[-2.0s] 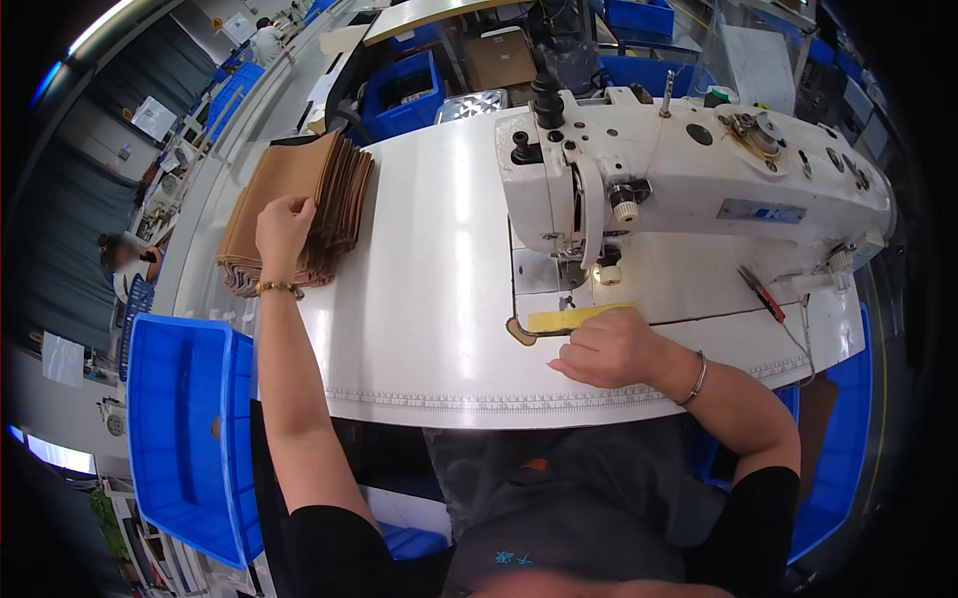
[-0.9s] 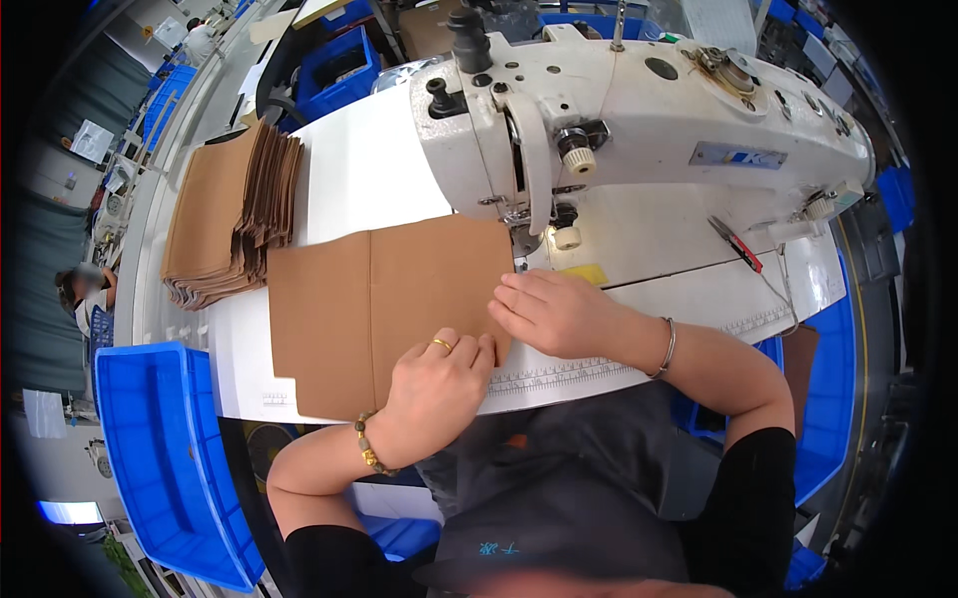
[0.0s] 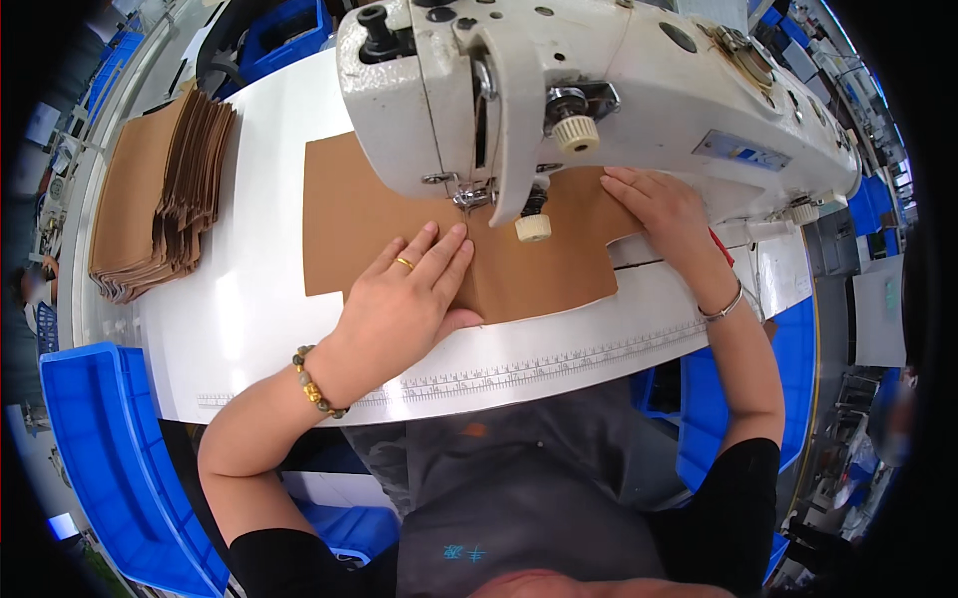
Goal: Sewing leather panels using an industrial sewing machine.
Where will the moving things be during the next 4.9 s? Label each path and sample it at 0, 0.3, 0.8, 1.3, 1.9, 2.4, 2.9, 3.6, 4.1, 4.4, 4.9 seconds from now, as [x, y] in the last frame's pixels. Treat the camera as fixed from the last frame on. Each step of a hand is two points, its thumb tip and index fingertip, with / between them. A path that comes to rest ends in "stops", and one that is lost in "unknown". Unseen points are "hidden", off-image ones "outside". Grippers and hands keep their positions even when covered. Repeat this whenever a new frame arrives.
sewing machine handwheel: hidden hidden [866, 157] [867, 165] [858, 177] [858, 178] [853, 166] hidden hidden hidden hidden
left hand: [471, 326]/[463, 246] [483, 331]/[466, 245] [498, 321]/[478, 243] [500, 318]/[478, 240] [501, 317]/[479, 238] [501, 317]/[479, 238] [497, 318]/[478, 239] [474, 328]/[462, 244] [475, 329]/[461, 245] [475, 328]/[461, 243] [474, 317]/[465, 243]
right hand: [632, 202]/[608, 180] [687, 208]/[682, 190] [870, 162]/[859, 157] [868, 177]/[857, 166] [865, 185]/[852, 166] [864, 186]/[850, 166] [856, 222]/[852, 205] [506, 223]/[512, 210] [505, 229]/[506, 225] [507, 241]/[512, 227] [498, 285]/[502, 207]

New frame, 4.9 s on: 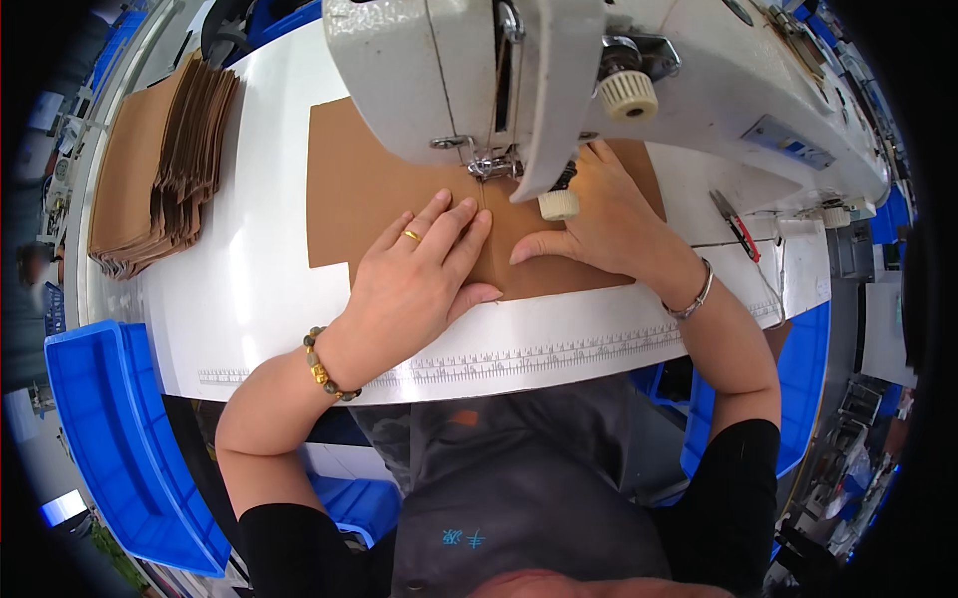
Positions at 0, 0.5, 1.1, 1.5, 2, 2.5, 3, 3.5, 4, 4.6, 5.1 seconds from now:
brown leather panel: [484, 202] [482, 198] [484, 196] [481, 193] [482, 189] [483, 188] [481, 186] [482, 185] [485, 196] [474, 329] [515, 361]
right hand: [515, 262]/[522, 179] [514, 251]/[534, 182] [517, 246]/[525, 168] [516, 242]/[525, 166] [515, 239]/[527, 162] [516, 236]/[522, 155] [513, 233]/[522, 158] [511, 233]/[518, 156] [505, 246]/[516, 165] [529, 211]/[566, 163] [547, 292]/[581, 255]

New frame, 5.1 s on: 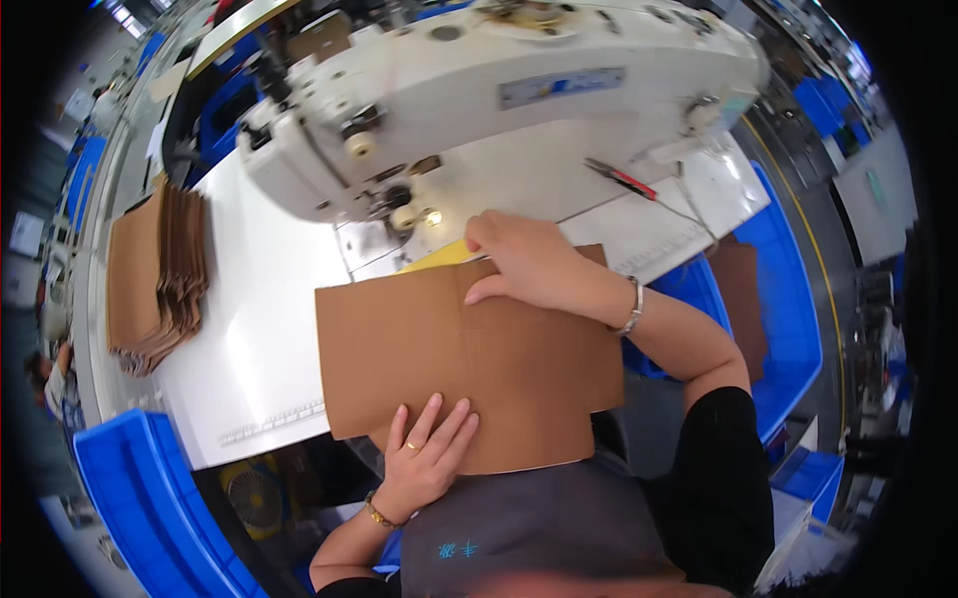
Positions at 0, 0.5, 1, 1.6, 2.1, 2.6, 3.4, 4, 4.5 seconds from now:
brown leather panel: [467, 363] [816, 336] [823, 323] [738, 306] [727, 302] [718, 303] [723, 301] [733, 292] [736, 279]
left hand: [450, 448]/[472, 418] [467, 436]/[460, 400] [410, 376]/[398, 342] [413, 379]/[397, 345] [397, 381]/[387, 350] [386, 385]/[373, 352] [389, 386]/[371, 351] [393, 388]/[372, 353] [406, 387]/[384, 355]
right hand: [472, 298]/[489, 259] [693, 292]/[714, 267] [807, 294]/[813, 298] [770, 302]/[774, 302] [728, 308]/[736, 301] [724, 294]/[737, 295] [735, 265]/[744, 262] [696, 262]/[721, 248] [667, 305]/[666, 277]

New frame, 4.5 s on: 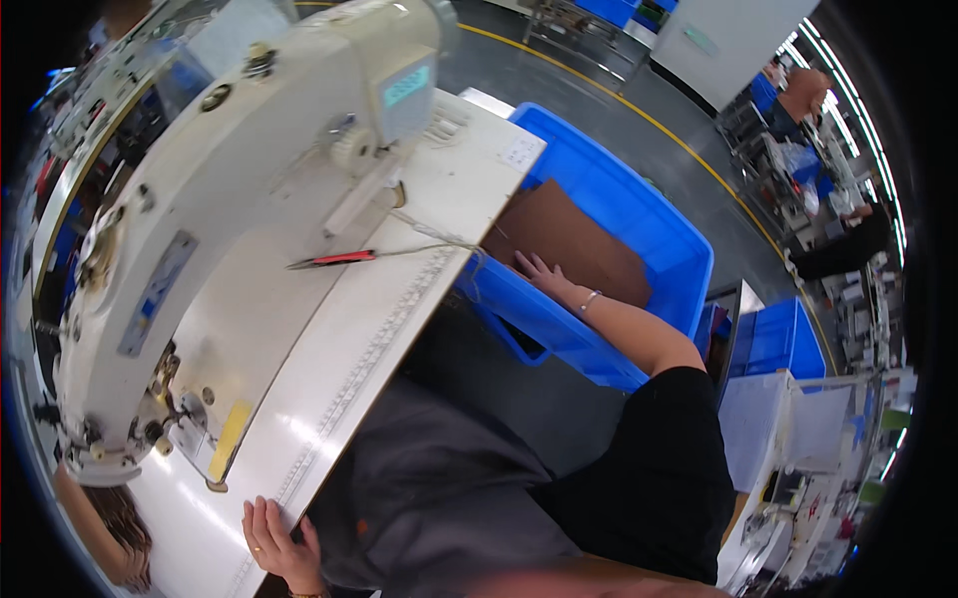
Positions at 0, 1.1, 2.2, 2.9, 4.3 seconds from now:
brown leather panel: hidden [87, 512] [191, 513] [229, 419] [221, 404]
left hand: [298, 512]/[266, 496] [100, 495]/[98, 492] [254, 514]/[243, 503] [266, 482]/[235, 441] [217, 426]/[208, 415]
right hand: [522, 295]/[509, 268] [322, 444]/[315, 440] [261, 470]/[234, 465] [304, 307]/[274, 313] [232, 370]/[229, 371]

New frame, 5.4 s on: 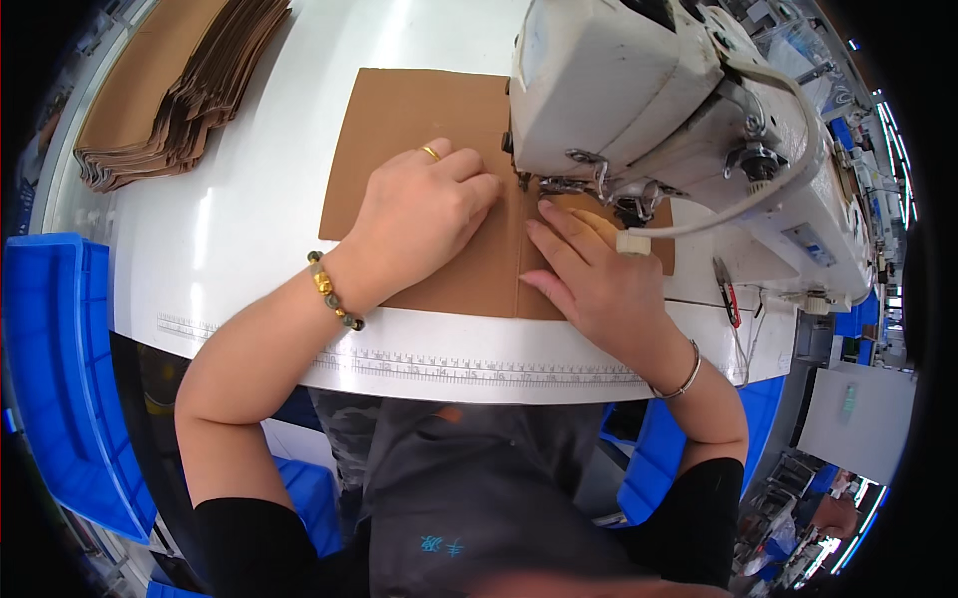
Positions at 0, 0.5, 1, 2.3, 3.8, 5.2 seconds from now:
left hand: [479, 202]/[488, 192] [501, 284]/[511, 213] [512, 288]/[510, 200] [521, 285]/[520, 202] [511, 283]/[512, 186] [506, 275]/[493, 177]
right hand: [535, 274]/[539, 231] [535, 289]/[537, 232] [656, 289]/[669, 255] [872, 298]/[864, 277] [831, 325]/[831, 316] [531, 265]/[519, 235]

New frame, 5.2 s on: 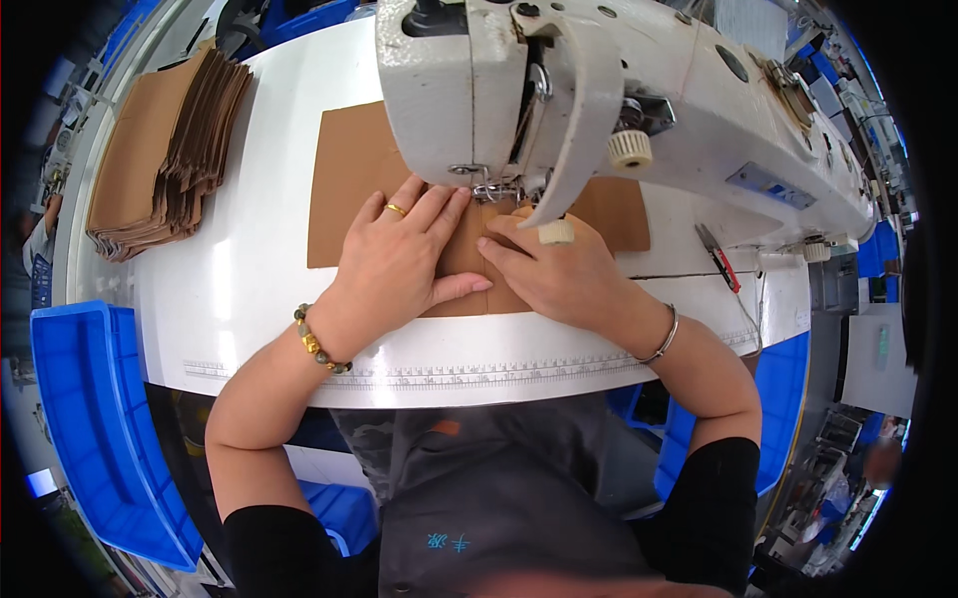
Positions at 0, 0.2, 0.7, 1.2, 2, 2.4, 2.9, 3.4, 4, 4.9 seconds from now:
brown leather panel: [482, 212] [481, 213] [480, 205] [480, 204] [483, 212] [482, 207] [483, 206] [483, 203] [452, 305] [512, 341]
right hand: [507, 269]/[488, 242] [507, 269]/[490, 241] [507, 261]/[490, 237] [507, 258]/[490, 235] [505, 259]/[492, 233] [507, 257]/[493, 232] [508, 257]/[494, 232] [546, 217]/[534, 229] [536, 216]/[541, 218] [505, 292]/[540, 255]

